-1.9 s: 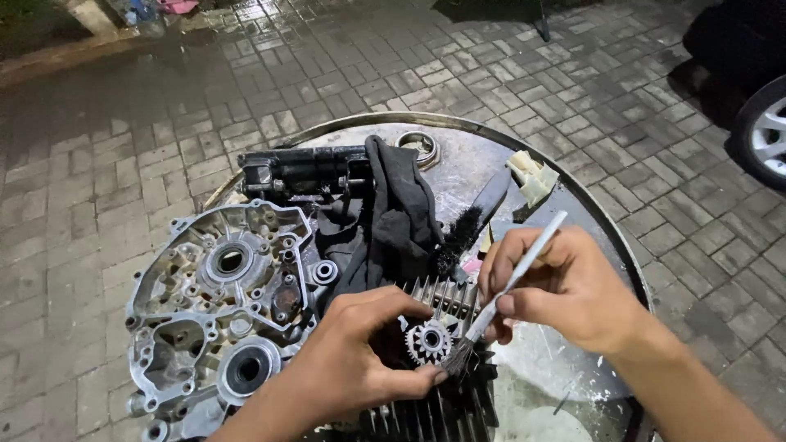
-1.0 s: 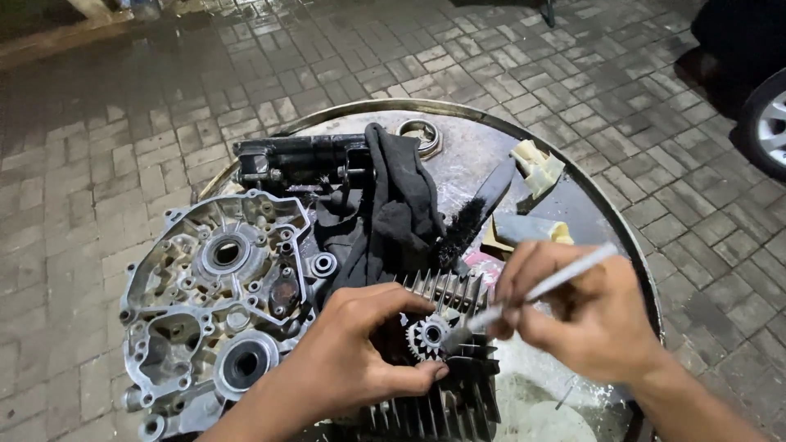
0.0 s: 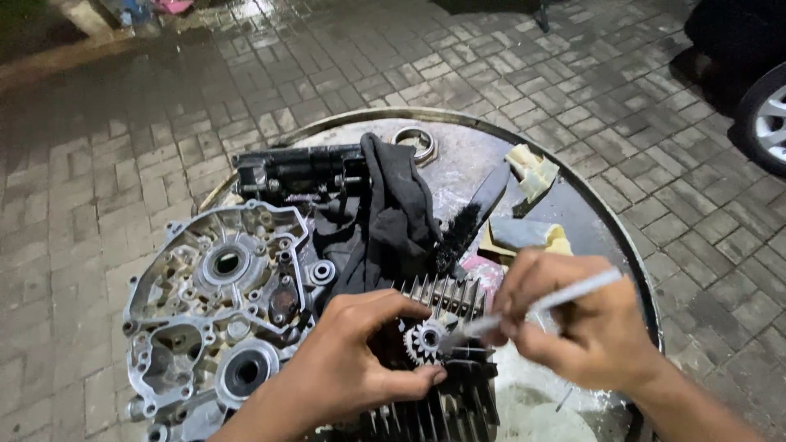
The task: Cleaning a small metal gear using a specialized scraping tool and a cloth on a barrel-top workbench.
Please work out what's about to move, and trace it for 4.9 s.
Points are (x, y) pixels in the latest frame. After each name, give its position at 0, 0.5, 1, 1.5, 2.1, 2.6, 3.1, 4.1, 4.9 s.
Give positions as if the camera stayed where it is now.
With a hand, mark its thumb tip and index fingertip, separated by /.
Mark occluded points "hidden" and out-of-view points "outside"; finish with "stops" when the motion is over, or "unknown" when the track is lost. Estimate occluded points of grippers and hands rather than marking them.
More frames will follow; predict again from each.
small silver-handled brush: (528, 309) (531, 306) (526, 307) (528, 299) (448, 209) (520, 208) (480, 268) (503, 291) (494, 289)
dark gray cloth: (391, 219) (391, 219) (391, 219) (391, 219) (391, 219) (406, 218) (390, 241) (403, 241) (406, 225)
left hand: (443, 376)/(434, 321) (439, 378)/(435, 321) (435, 378)/(437, 324) (438, 378)/(437, 322) (382, 289)/(384, 245) (389, 305)/(382, 277) (341, 252)/(363, 256) (369, 322)/(401, 297) (436, 391)/(414, 322)
right hand: (508, 326)/(506, 325) (500, 324)/(510, 318) (501, 327)/(506, 325) (505, 317)/(507, 312) (427, 218)/(434, 211) (494, 216)/(487, 216) (474, 285)/(465, 272) (476, 313)/(482, 296) (471, 307)/(481, 304)

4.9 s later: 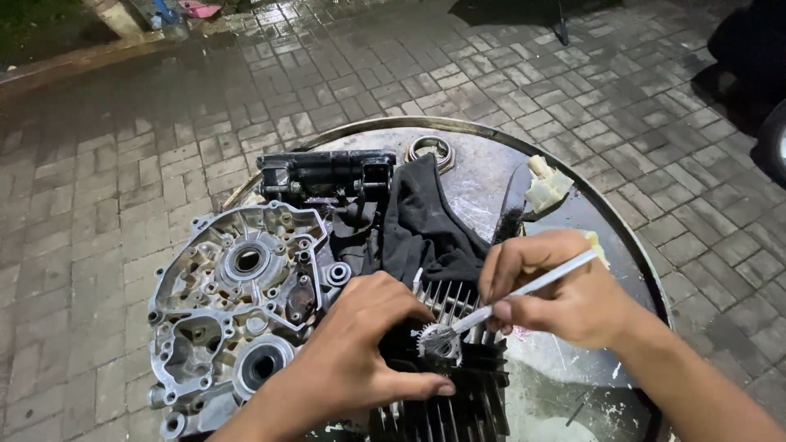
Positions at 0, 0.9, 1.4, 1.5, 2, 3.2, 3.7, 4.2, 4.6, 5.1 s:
small silver-handled brush: (511, 297) (525, 306) (521, 297) (523, 276) (518, 293) (536, 327) (529, 306) (555, 291) (555, 311) (544, 321)
left hand: (449, 395)/(429, 327) (451, 384)/(409, 339) (452, 384)/(411, 337) (452, 386)/(415, 339) (448, 387)/(418, 338) (456, 388)/(401, 340) (460, 374)/(414, 334) (460, 379)/(406, 341) (460, 385)/(405, 342) (452, 382)/(410, 338)
right hand: (488, 314)/(497, 312) (495, 313)/(523, 316) (489, 310)/(513, 316) (495, 283)/(527, 292) (490, 301)/(523, 306) (498, 326)/(531, 332) (488, 303)/(518, 315) (516, 295)/(550, 309) (519, 319)/(551, 327) (505, 314)/(535, 333)

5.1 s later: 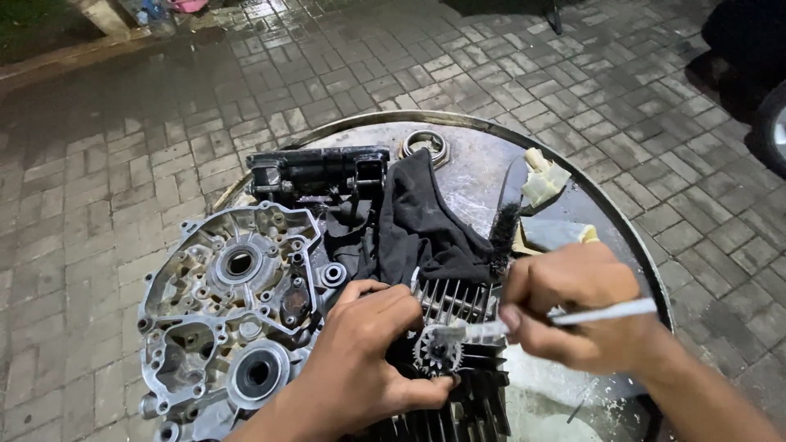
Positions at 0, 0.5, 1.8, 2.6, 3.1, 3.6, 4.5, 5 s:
small silver-handled brush: (544, 322) (533, 326) (532, 321) (541, 369) (535, 349) (562, 327) (548, 371) (537, 339)
left hand: (451, 384)/(407, 340) (450, 385)/(406, 339) (436, 384)/(431, 329) (436, 384)/(429, 328) (438, 385)/(430, 327) (437, 387)/(429, 330) stops
right hand: (504, 315)/(535, 334) (484, 321)/(541, 329) (501, 330)/(493, 317) (475, 358)/(523, 358) (478, 359)/(516, 354) (509, 338)/(553, 333) (487, 378)/(526, 373) (482, 347)/(519, 339)

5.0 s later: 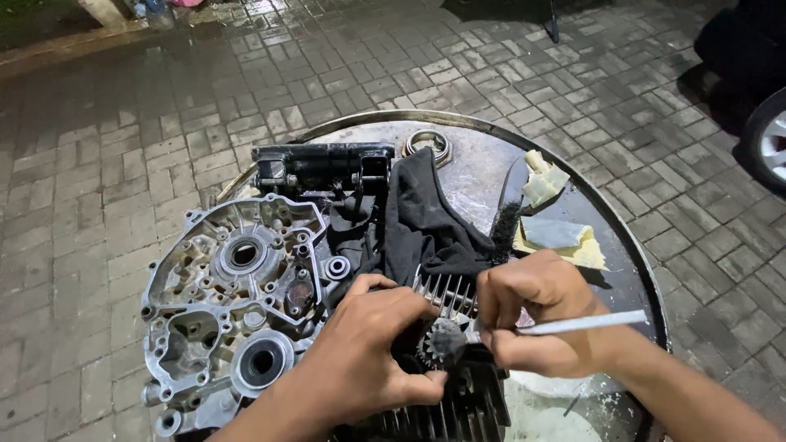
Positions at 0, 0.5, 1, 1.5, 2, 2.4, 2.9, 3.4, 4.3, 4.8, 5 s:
small silver-handled brush: (540, 329) (542, 336) (538, 334) (549, 359) (544, 333) (573, 325) (562, 268) (480, 265) stops
dark gray cloth: (427, 227) (427, 227) (427, 227) (427, 227) (427, 227) (427, 227) (427, 227) (425, 254) (424, 281) (416, 287) (405, 286)
left hand: (440, 378)/(432, 323) (441, 378)/(429, 326) (441, 378)/(424, 330) (445, 387)/(429, 327) (439, 378)/(429, 326) (445, 379)/(416, 337) (429, 386)/(436, 314) (422, 285)/(422, 282) (458, 332)/(457, 324) (423, 317)/(423, 310) (378, 308)/(377, 297)
right hand: (487, 336)/(524, 328) (474, 339)/(523, 331) (470, 341)/(518, 334) (488, 385)/(518, 371) (493, 342)/(525, 346) (493, 321)/(554, 321) (528, 284)/(545, 286) (460, 331)/(429, 232) (450, 398)/(468, 337) (444, 405)/(482, 331) (442, 404)/(468, 336)

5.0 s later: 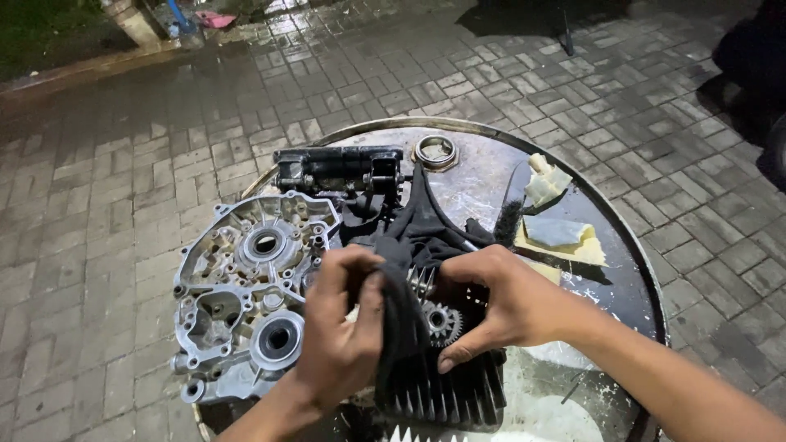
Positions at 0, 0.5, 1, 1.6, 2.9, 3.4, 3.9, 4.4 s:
dark gray cloth: (408, 268) (420, 267) (417, 262) (422, 264) (416, 262) (415, 269) (419, 266) (381, 247)
small metal gear: (440, 323) hidden hidden (455, 313) hidden hidden hidden (444, 310)
left hand: (382, 282)/(382, 274) (443, 333)/(413, 299) (432, 312)/(410, 316) (440, 333)/(411, 300) (435, 319)/(411, 300) (432, 324)/(410, 316) (441, 328)/(410, 323) (335, 271)/(319, 263)
right hand: (438, 372)/(465, 314) (434, 349)/(431, 312) (426, 353)/(426, 311) (445, 347)/(430, 295) (425, 338)/(430, 292) (438, 359)/(433, 301) (425, 353)/(431, 309) (445, 357)/(426, 281)

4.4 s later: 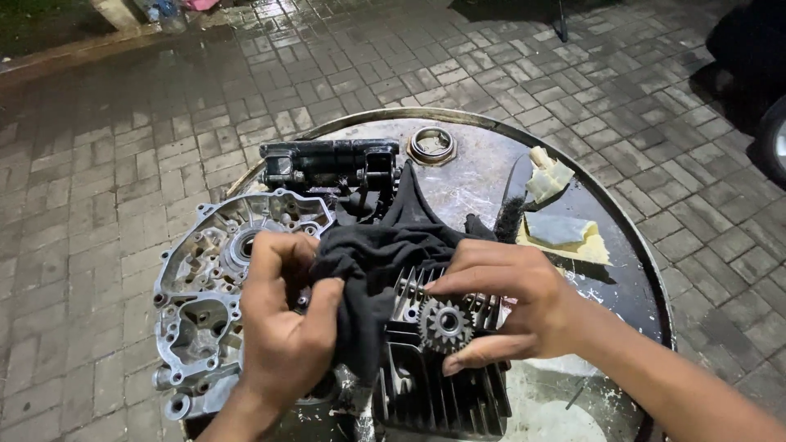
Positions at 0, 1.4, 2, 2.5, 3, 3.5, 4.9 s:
dark gray cloth: (378, 258) (437, 240) stops
left hand: (329, 281)/(311, 273) (442, 355)/(433, 305) (411, 322)/(417, 293) (448, 248)/(470, 197) (433, 273)/(440, 193) (429, 272)/(447, 204) (433, 283)/(451, 208)
right hand: (449, 374)/(427, 293) (458, 364)/(439, 304) (547, 271)/(550, 277) (523, 217)/(522, 226) (546, 270)/(543, 270) (557, 246)/(568, 250) (528, 287)/(523, 261)

